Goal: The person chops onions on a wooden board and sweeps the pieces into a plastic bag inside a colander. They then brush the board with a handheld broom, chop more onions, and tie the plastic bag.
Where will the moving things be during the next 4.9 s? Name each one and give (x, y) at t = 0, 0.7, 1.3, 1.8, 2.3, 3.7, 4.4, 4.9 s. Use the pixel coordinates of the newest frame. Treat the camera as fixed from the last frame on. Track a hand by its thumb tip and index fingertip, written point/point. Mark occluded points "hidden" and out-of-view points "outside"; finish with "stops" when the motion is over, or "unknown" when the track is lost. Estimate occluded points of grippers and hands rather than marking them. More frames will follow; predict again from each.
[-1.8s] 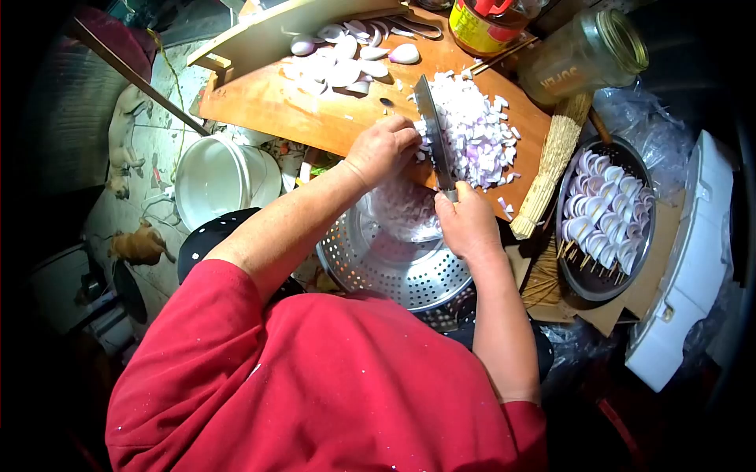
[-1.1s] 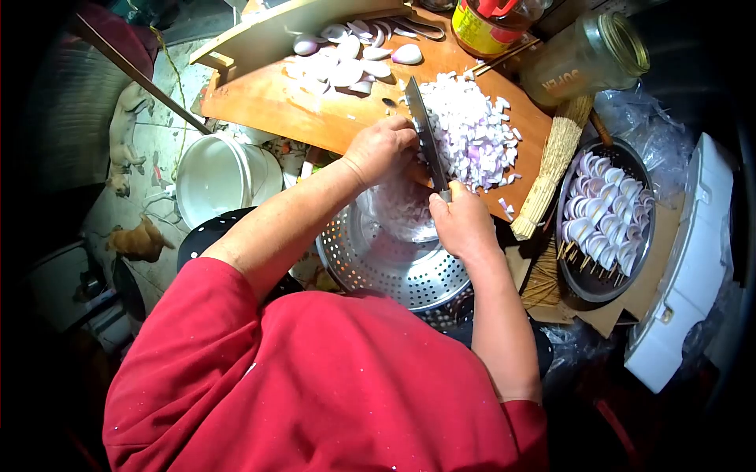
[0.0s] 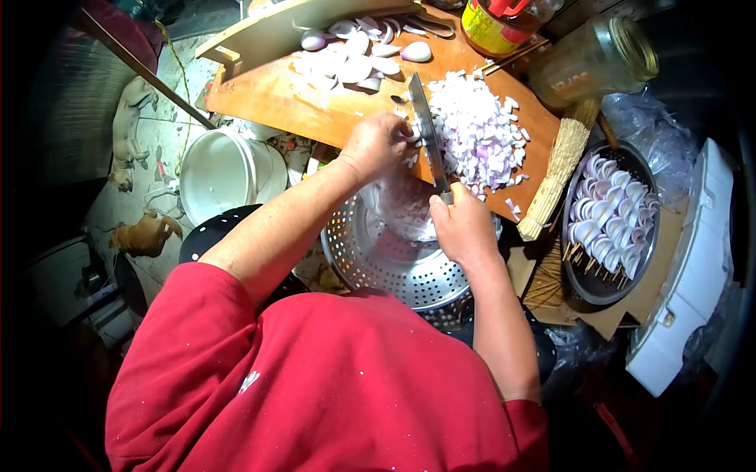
cleaver with wooden handle: (430, 138) (417, 139) (423, 142) (528, 164) (489, 157) (513, 208) (500, 168) (483, 119)
clear plastic bag: (402, 210) (402, 210) (402, 210) (402, 210) (402, 210) (427, 241) (424, 233) (418, 216)
pile of diced onion: (477, 130) (477, 130) (479, 134) (488, 136) (469, 158) (423, 211) (428, 214) (425, 206)
left hand: (404, 139)/(403, 132) (395, 136)/(388, 131) (389, 119)/(385, 106) (465, 112)/(458, 78) (462, 126)/(467, 108) (383, 248)/(400, 234) (382, 259)/(393, 245) (387, 264)/(398, 250)
right hand: (434, 195)/(447, 194) (422, 199)/(438, 199) (430, 207)/(445, 204) (508, 208)/(520, 210) (487, 221)/(499, 216) (489, 254)/(499, 247) (493, 229)/(504, 222) (505, 170)/(515, 164)

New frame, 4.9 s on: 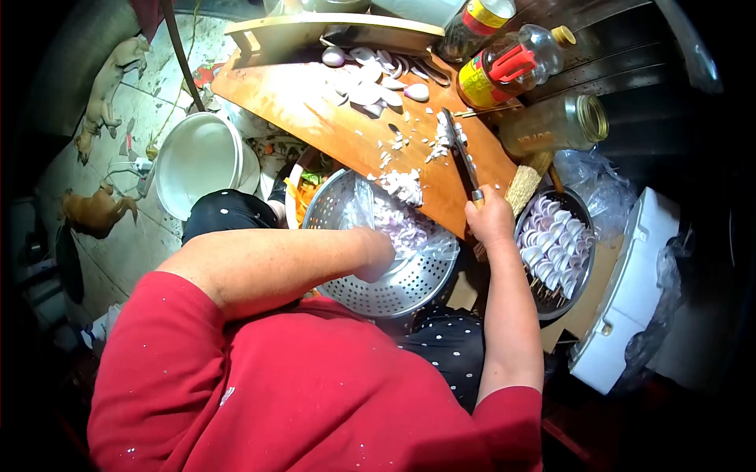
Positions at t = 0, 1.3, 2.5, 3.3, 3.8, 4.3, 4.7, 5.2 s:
cleaver with wooden handle: (461, 157) (461, 163) (442, 203) (444, 175) (445, 174) (461, 175) stops
pile of diced onion: (402, 222) (398, 226) (392, 240) (398, 232) stops
bunch of onion slices: (370, 80) (370, 80) (370, 80) (379, 83) (408, 142) (410, 141) stops
left hand: (365, 269)/(372, 259) (358, 274)/(368, 262) (392, 240)/(396, 220) (388, 70)/(377, 54) (422, 143)/(426, 123) (419, 66)/(400, 49) (428, 74)/(406, 57) (414, 88)/(412, 82)
right hand: (473, 200)/(480, 196) (468, 203)/(472, 201) (450, 263)/(457, 251) (433, 236)/(441, 230) (432, 235)/(440, 230) (442, 236)/(449, 230) stops

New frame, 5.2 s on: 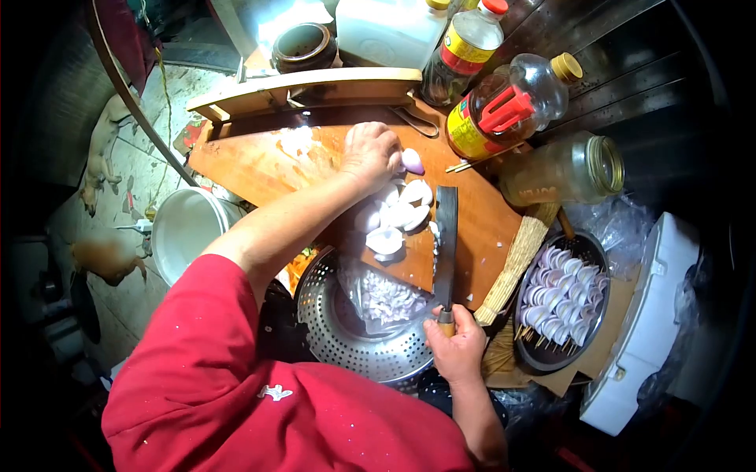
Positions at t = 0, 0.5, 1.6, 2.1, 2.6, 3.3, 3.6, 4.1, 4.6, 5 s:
cleaver with wooden handle: (445, 250) (458, 245) (443, 253) (452, 240) (457, 231) (451, 232) (441, 235) (445, 236) (447, 236) (440, 235)
bunch of onion slices: (395, 210) (396, 216) (400, 224) stops
left hand: (395, 147)/(393, 141) (417, 194)/(422, 162) (424, 231)/(432, 207) (424, 228)/(433, 213) (422, 232)/(433, 218) (421, 230)/(422, 223) (421, 241)/(424, 223) (415, 241)/(420, 226) stops
right hand: (426, 320)/(436, 314) (437, 307)/(444, 300) (429, 309)/(436, 307) (443, 290)/(447, 292) (445, 285)/(450, 294) (442, 283)/(448, 289) (437, 283)/(445, 289) stops

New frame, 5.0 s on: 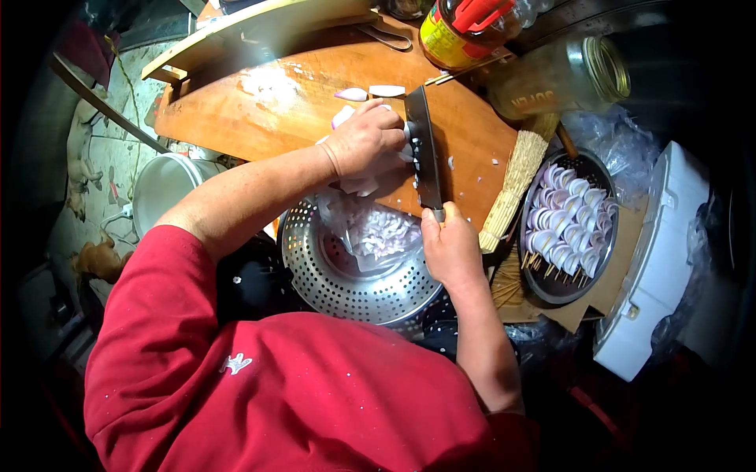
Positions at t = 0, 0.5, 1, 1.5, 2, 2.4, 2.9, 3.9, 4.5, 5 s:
left hand: (395, 157)/(396, 145) (396, 158)/(398, 145) (395, 159)/(398, 147) (394, 157)/(397, 144) (395, 157)/(394, 147) (395, 154)/(395, 147) (396, 154)/(394, 146) (387, 151)/(395, 145) (371, 197)/(392, 144) (397, 164)/(416, 121)

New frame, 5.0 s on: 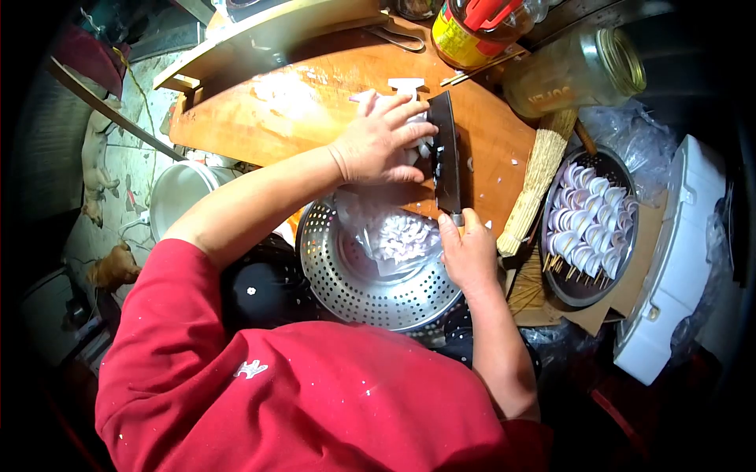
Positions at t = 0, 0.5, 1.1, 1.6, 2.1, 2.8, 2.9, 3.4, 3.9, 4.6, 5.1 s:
cleaver with wooden handle: (444, 157) (444, 157) (448, 137) (437, 140) (430, 144) (424, 142) (422, 139) (423, 145) stops
left hand: (415, 167)/(432, 122) (408, 104)/(412, 77) (406, 129)/(408, 111) (404, 128)/(403, 116) (401, 130)/(401, 117) (401, 132)/(398, 119) (401, 131)/(399, 118) (401, 134)/(399, 117) (401, 132)/(400, 117) (385, 151)/(386, 126) (386, 152)/(385, 129)
right hand: (442, 214)/(452, 228) (441, 215)/(453, 228) (444, 201)/(450, 212) (437, 198)/(448, 206) (433, 202)/(447, 204) (429, 198)/(444, 203) (426, 196)/(439, 205) (426, 207)/(442, 211) (420, 194)/(437, 200) (419, 204)/(437, 210) (419, 208)/(435, 213)

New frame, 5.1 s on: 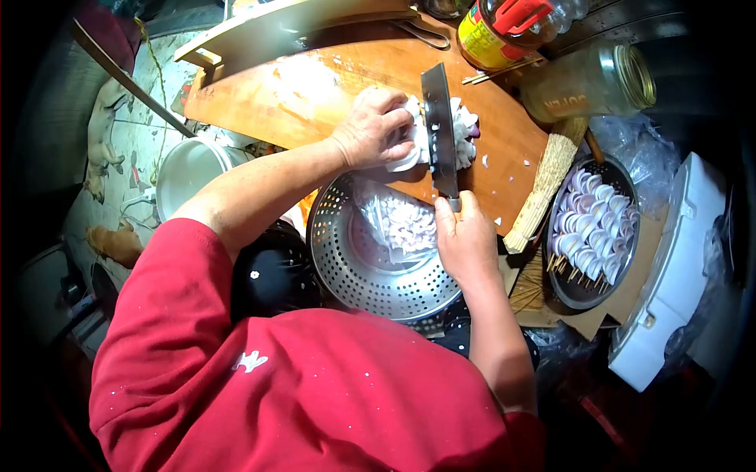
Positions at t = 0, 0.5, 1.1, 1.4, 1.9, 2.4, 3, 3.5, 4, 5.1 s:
cleaver with wooden handle: (441, 136) (428, 131) (437, 133) (435, 133) (435, 133) (444, 124) (426, 129) (425, 135) (419, 133) (404, 130)
bunch of onion slices: (416, 135) (416, 134) (412, 137) (411, 124) (414, 125) (414, 128) (434, 127) stops
left hand: (406, 142)/(408, 119) (406, 142)/(407, 120) (407, 159)/(411, 143) (397, 95)/(390, 82) (400, 128)/(404, 104) (403, 126)/(403, 109) (405, 123)/(403, 110) (396, 123)/(396, 112) (396, 122)/(391, 112) (381, 124)/(380, 117)
right hand: (438, 197)/(452, 204) (432, 184)/(447, 192) (434, 188)/(441, 198) (433, 188)/(444, 194) (432, 189)/(442, 197) (436, 188)/(445, 197) (426, 185)/(440, 190) (429, 188)/(440, 193) (424, 185)/(440, 190) (411, 187)/(430, 189)

